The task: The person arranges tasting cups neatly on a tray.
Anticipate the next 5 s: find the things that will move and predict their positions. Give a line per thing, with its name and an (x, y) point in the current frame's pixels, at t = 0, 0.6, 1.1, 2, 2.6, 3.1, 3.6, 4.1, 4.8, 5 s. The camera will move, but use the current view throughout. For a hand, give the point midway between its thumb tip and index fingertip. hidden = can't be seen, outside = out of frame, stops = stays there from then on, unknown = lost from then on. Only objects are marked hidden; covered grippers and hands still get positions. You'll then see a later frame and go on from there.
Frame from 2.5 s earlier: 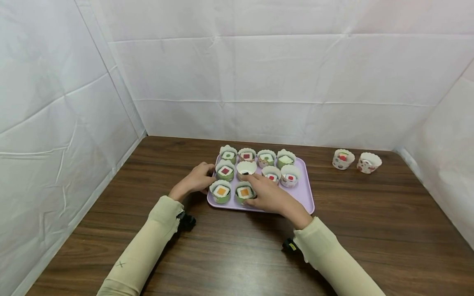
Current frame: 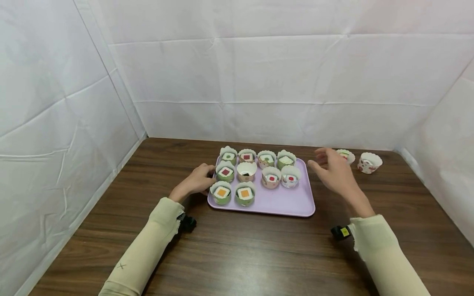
paper cup with watermelon slice: (344, 158) (344, 158) (343, 158) (342, 159) (342, 158) (342, 158) (342, 158) (340, 161) (327, 163) (325, 163)
right hand: (311, 156) (337, 150) (341, 150) (342, 156) (343, 157) (343, 157) (343, 157) (341, 158) (324, 166) (321, 164)

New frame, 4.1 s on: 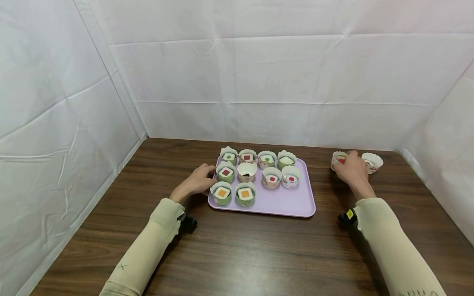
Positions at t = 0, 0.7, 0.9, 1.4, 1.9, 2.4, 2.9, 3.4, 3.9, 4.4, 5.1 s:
paper cup with watermelon slice: (340, 161) (328, 163) (325, 163) (319, 166) (313, 168) (303, 171) (291, 178) (279, 186) (274, 193) (274, 195) (272, 196)
right hand: (341, 159) (324, 166) (322, 165) (319, 163) (311, 166) (301, 170) (289, 177) (277, 184) (272, 191) stops

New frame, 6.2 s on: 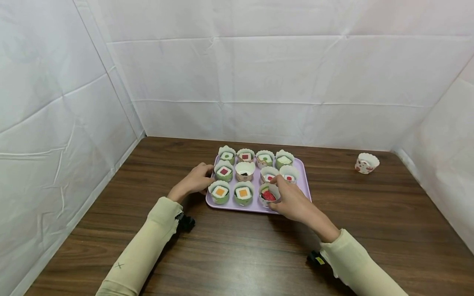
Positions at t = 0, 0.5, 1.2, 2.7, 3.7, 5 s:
right hand: (270, 192) (270, 192) (273, 192) (306, 168) (342, 154) (363, 156)

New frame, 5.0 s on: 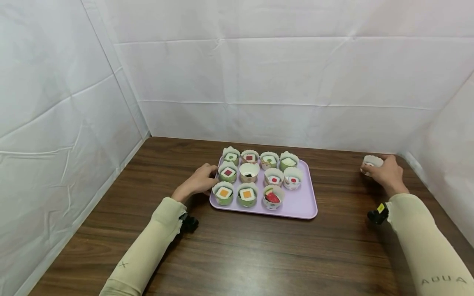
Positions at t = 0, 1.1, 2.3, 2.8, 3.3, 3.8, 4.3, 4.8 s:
white patterned paper cup with red-centered sushi: (372, 165) (373, 168) (331, 177) (316, 183) (309, 187) (302, 195) (298, 197) (298, 197)
right hand: (369, 159) (371, 163) (327, 171) (311, 179) (304, 184) (298, 191) stops

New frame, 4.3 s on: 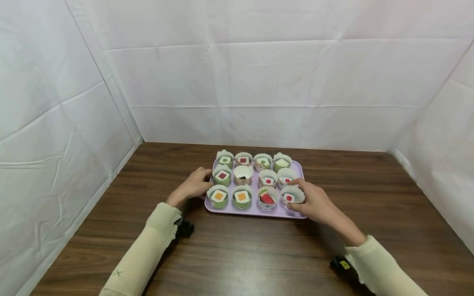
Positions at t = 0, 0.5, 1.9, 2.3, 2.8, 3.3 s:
right hand: (289, 193) (290, 193) (305, 173) (307, 171) (308, 171) (305, 174)

